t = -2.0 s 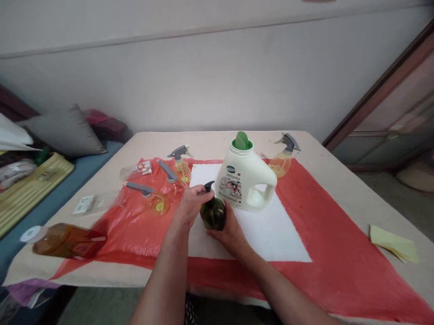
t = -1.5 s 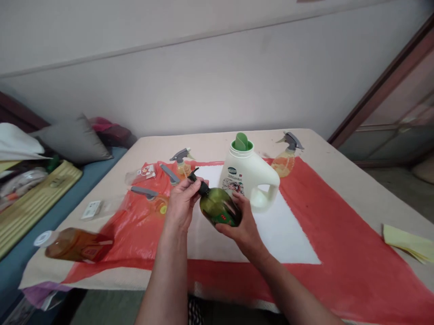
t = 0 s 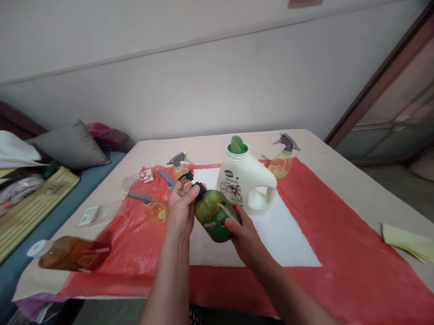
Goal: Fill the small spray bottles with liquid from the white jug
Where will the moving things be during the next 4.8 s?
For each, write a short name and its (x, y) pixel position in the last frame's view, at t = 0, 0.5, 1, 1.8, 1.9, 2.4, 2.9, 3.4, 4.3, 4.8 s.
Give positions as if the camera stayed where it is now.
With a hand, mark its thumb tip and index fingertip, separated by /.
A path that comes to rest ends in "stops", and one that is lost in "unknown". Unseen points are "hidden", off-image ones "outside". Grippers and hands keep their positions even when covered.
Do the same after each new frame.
dark green pump bottle: (216, 214) (218, 231) (216, 218) (217, 214) (217, 217) (214, 225) (212, 226) (236, 258) (318, 164) (300, 165)
left hand: (200, 185)/(191, 177) (198, 190)/(200, 175) (201, 189)/(205, 187) (206, 187)/(210, 186) (205, 189)/(209, 187) (199, 195)/(204, 191) (197, 197)/(203, 193) (223, 221)/(233, 212) (217, 195)/(223, 189) (223, 198)/(228, 190)
right hand: (225, 217)/(222, 202) (232, 212)/(200, 230) (227, 222)/(222, 205) (220, 225)/(228, 202) (221, 226)/(226, 203) (229, 224)/(217, 211) (232, 227)/(213, 212) (263, 281)/(213, 213) (303, 169)/(330, 159) (297, 167)/(323, 159)

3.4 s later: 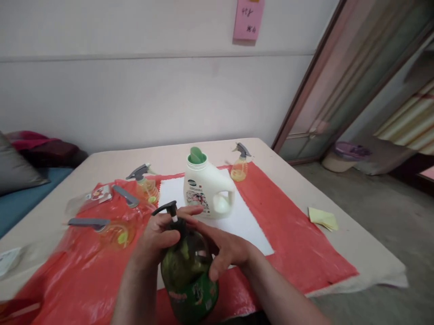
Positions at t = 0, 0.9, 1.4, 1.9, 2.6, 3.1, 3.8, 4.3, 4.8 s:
dark green pump bottle: (189, 271) (263, 169) (253, 169) stops
clear yellow spray bottle: (117, 235) (117, 235) (117, 235) (117, 235) (119, 233) (112, 246) (180, 227) (176, 235) (177, 236)
grey spray head with dip tube: (90, 223) (90, 223) (90, 223) (90, 223) (77, 225) (49, 231) (140, 193) (131, 200) (128, 199)
left hand: (180, 234)/(193, 223) (178, 207)/(185, 200) (184, 209)/(190, 200) (172, 208)/(178, 199) (98, 214)/(46, 220) (63, 223)/(51, 210) (106, 197)/(121, 182) (146, 199)/(155, 209) (143, 199)/(148, 215)
right hand: (214, 286)/(173, 227) (255, 173)/(272, 163) (250, 171)/(268, 163) unknown

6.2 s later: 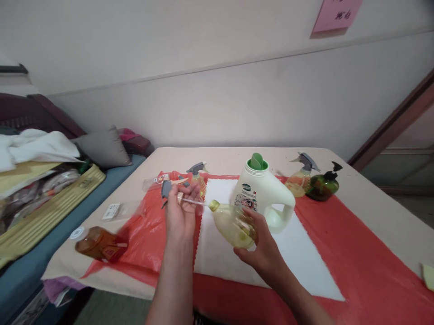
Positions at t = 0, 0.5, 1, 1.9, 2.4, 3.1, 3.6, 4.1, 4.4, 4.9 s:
white jug with green spout: (260, 196) (260, 196) (260, 196) (260, 196) (260, 196) (258, 195) (268, 198) (322, 213) (323, 216) (316, 217)
clear yellow spray bottle: (234, 225) (234, 224) (225, 232) stops
grey spray head with dip tube: (168, 190) (143, 196) (140, 195) (173, 188) (175, 188) (158, 191) (159, 192) (164, 189) stops
left hand: (175, 182)/(184, 193) (147, 185)/(161, 193) (148, 185)/(159, 194) (180, 183)/(188, 193) (186, 184)/(191, 194) (166, 184)/(174, 193) (168, 185)/(174, 194) (178, 186)/(181, 196) stops
right hand: (239, 247)/(243, 211) (231, 243)/(241, 219) (225, 246)/(232, 222) (241, 224)/(234, 229) (242, 224)/(235, 230) (276, 204)/(270, 200) (307, 192)/(281, 181) (309, 203)/(315, 190) (286, 207)/(311, 186) (270, 215)/(297, 189)

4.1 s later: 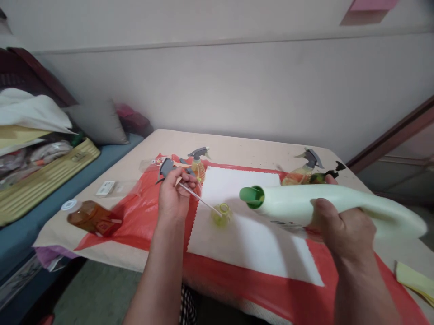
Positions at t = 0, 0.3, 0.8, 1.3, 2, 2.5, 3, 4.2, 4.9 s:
white jug with green spout: (325, 208) (326, 211) (318, 211) (316, 209) (312, 206) (313, 206) (315, 206) stops
right hand: (315, 196)/(319, 185) (289, 199)/(317, 180) (271, 205)/(302, 183) (271, 204)/(301, 183) (266, 204)/(298, 184) (270, 203)/(297, 178) (270, 202)/(297, 177) (268, 203)/(304, 191) (269, 203)/(297, 175)

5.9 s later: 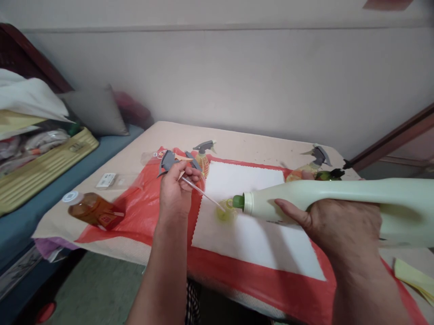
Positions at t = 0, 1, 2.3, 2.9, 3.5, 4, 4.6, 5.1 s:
white jug with green spout: (330, 203) (330, 203) (332, 204) (333, 204) (335, 204) (337, 204) stops
right hand: (279, 199)/(313, 175) (280, 200)/(314, 177) (281, 199)/(314, 178) (283, 200)/(321, 198) (284, 199)/(318, 190) (283, 199)/(321, 194) (287, 198)/(320, 189) (289, 198)/(319, 177)

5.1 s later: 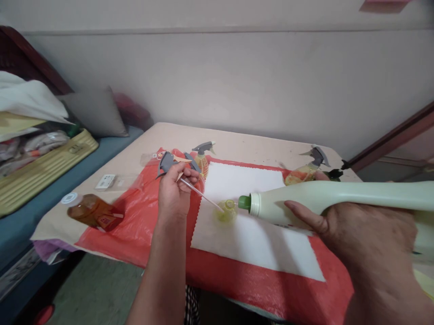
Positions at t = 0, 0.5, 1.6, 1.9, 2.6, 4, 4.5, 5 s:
right hand: (292, 199)/(321, 178) (292, 200)/(317, 173) (295, 201)/(324, 178) (297, 202)/(321, 181) (295, 201)/(322, 194) (295, 202)/(330, 198) unknown

